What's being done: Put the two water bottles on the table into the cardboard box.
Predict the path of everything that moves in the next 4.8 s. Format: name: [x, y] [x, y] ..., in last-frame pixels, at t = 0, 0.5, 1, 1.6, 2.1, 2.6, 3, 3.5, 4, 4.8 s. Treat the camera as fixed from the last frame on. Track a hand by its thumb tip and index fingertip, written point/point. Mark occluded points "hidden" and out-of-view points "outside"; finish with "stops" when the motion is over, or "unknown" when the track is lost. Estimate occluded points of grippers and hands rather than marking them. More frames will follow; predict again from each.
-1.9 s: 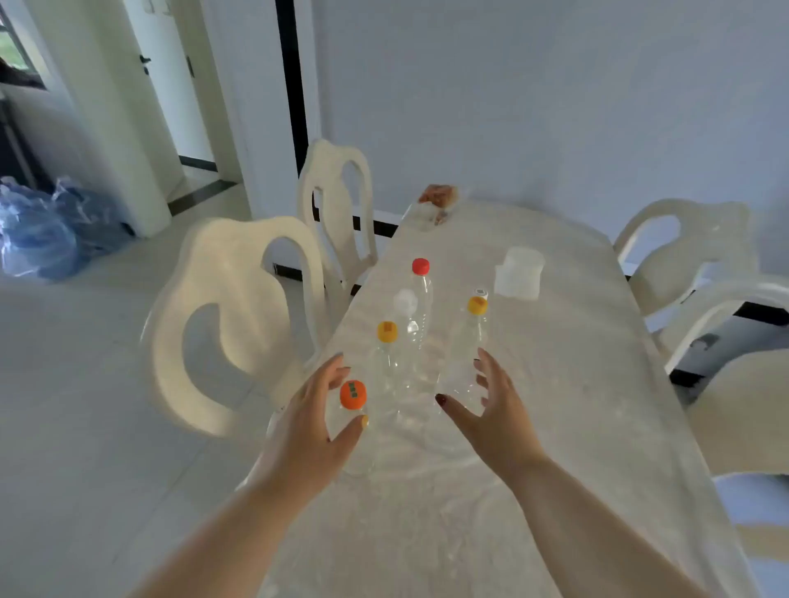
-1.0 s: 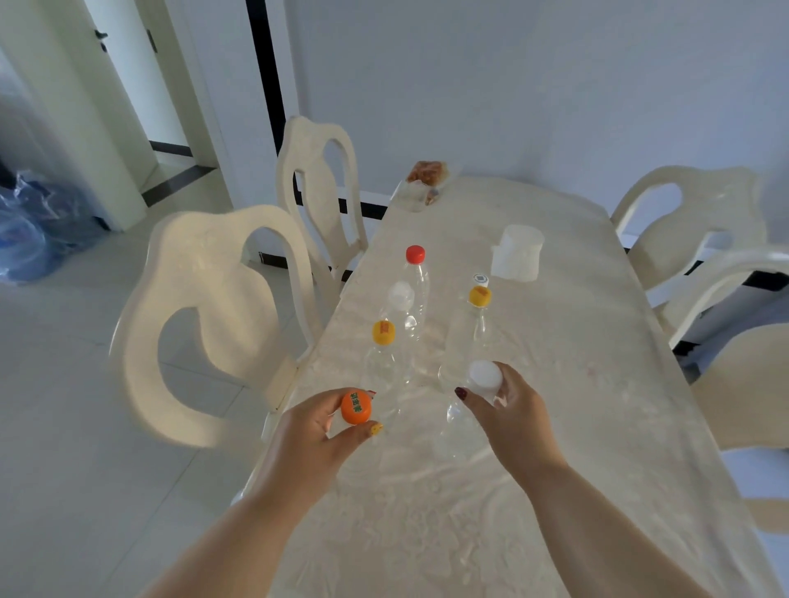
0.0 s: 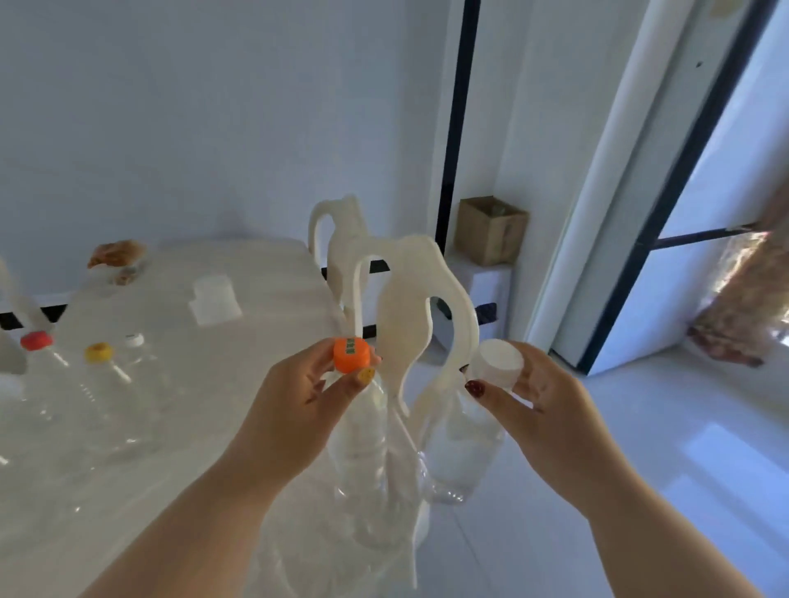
orange-capped clear water bottle: [362, 444] [659, 353] [638, 246] [591, 189] [544, 163] [505, 163] [486, 199] [478, 219] stops
wide clear bottle with plain white cap: [469, 429] [729, 370] [685, 270] [618, 203] [565, 175] [519, 171] [498, 201] [492, 215] [489, 222] [490, 216]
left hand: [369, 365]/[378, 360] [673, 297]/[658, 298] [652, 210]/[641, 215] [597, 165]/[591, 170] [549, 146]/[545, 148] [509, 150]/[508, 148] [491, 188]/[489, 185] [485, 205]/[481, 203] [479, 210]/[475, 208] [477, 205]/[474, 199]
right hand: [465, 387]/[470, 360] [751, 327]/[748, 310] [696, 236]/[697, 226] [621, 178]/[620, 171] [567, 155]/[567, 152] [518, 159]/[519, 155] [498, 195]/[497, 192] [492, 207]/[493, 207] [493, 215]/[490, 215] [493, 206]/[489, 201]

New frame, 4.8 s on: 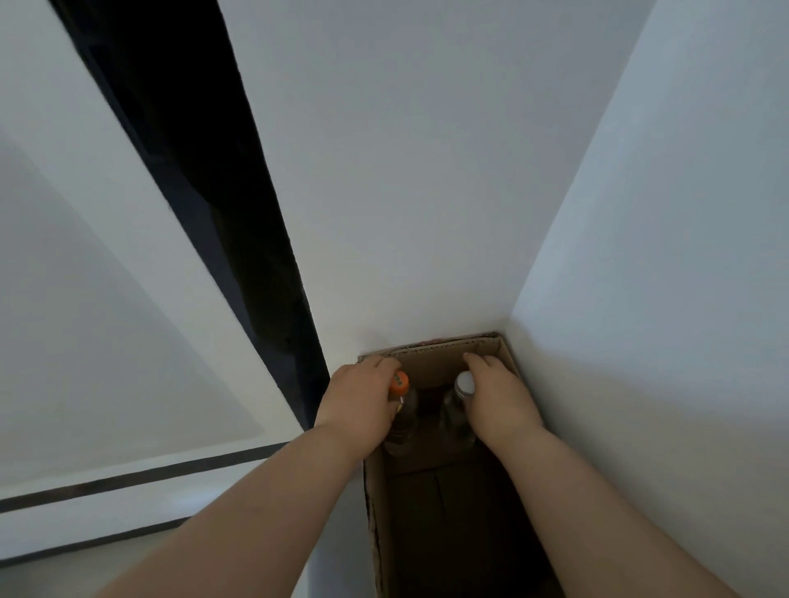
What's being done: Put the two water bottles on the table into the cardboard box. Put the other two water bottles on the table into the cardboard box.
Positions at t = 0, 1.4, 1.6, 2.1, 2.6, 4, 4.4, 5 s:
orange-capped clear water bottle: [402, 417] outside stops

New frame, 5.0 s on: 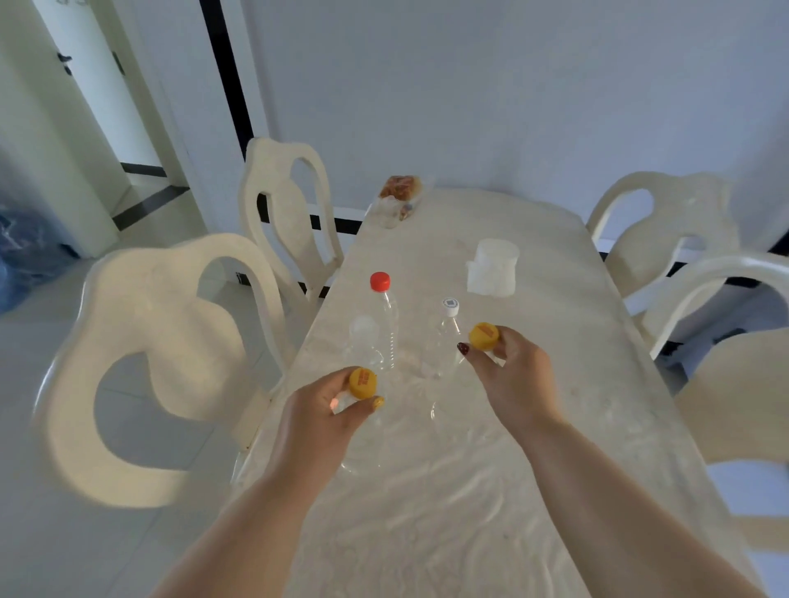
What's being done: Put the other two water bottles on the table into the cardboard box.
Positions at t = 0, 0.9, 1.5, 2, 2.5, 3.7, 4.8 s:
yellow-capped clear water bottle: [362, 428] hidden hidden outside outside outside outside
yellow-capped clear water bottle: [466, 386] hidden hidden outside outside outside outside

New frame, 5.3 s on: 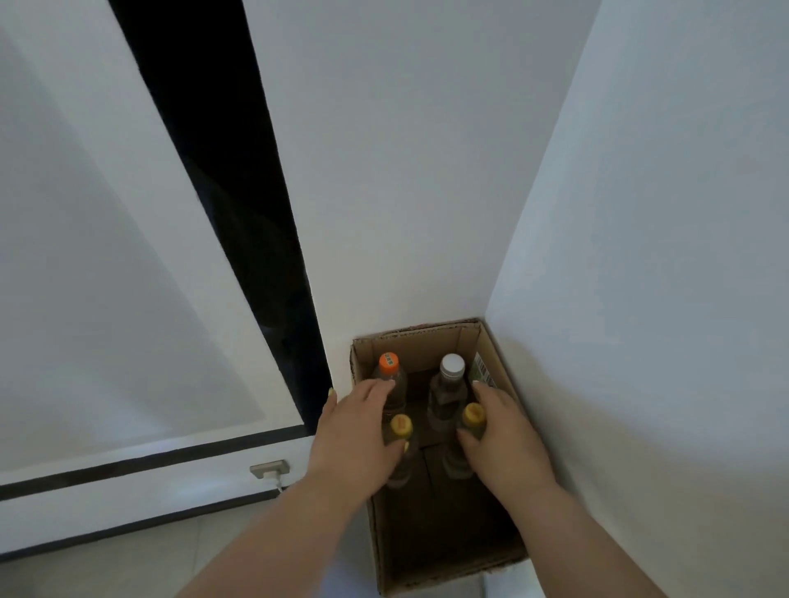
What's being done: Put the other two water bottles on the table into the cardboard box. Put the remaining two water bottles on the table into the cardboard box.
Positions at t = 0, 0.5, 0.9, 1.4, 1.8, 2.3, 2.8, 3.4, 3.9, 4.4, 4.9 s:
left hand: [406, 437]/[397, 376] outside/[265, 462] unknown
right hand: [459, 425]/[471, 376] outside/[634, 589] unknown

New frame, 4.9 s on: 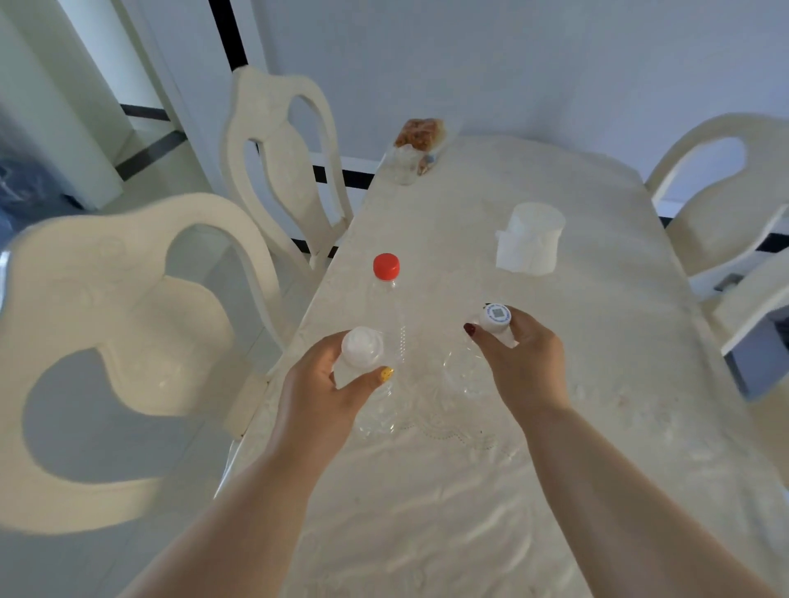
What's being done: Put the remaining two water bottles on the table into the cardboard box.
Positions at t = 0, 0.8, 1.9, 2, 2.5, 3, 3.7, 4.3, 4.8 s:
clear bottle with large translucent cap: [370, 385] outside hidden hidden hidden outside outside outside outside
short clear bottle with printed white cap: [476, 355] hidden hidden hidden hidden hidden outside outside outside

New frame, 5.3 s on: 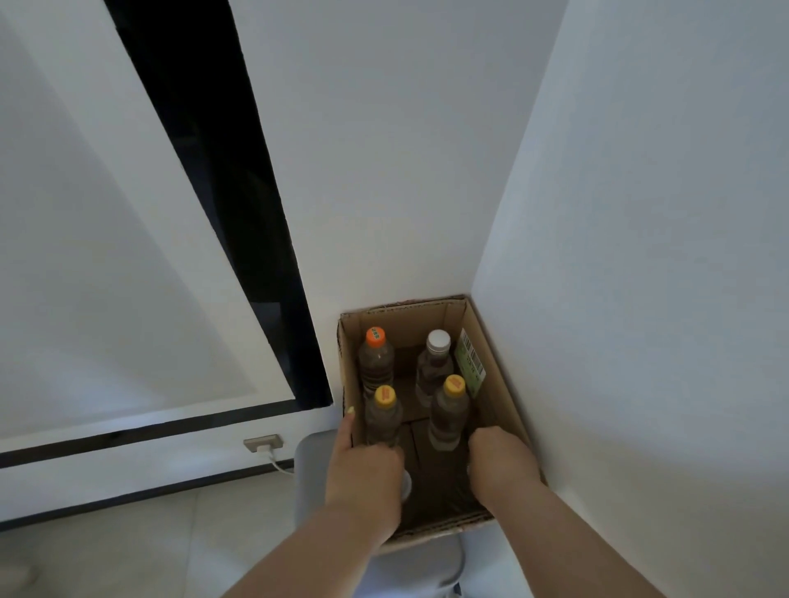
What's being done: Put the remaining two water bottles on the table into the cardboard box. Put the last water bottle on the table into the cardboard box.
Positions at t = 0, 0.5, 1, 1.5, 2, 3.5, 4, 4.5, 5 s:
left hand: [378, 483]/[382, 474] [395, 484]/[395, 483] [399, 450]/[387, 382] outside/[123, 392] unknown
right hand: [482, 463]/[475, 460] [476, 469]/[469, 461] [449, 424]/[456, 382] unknown

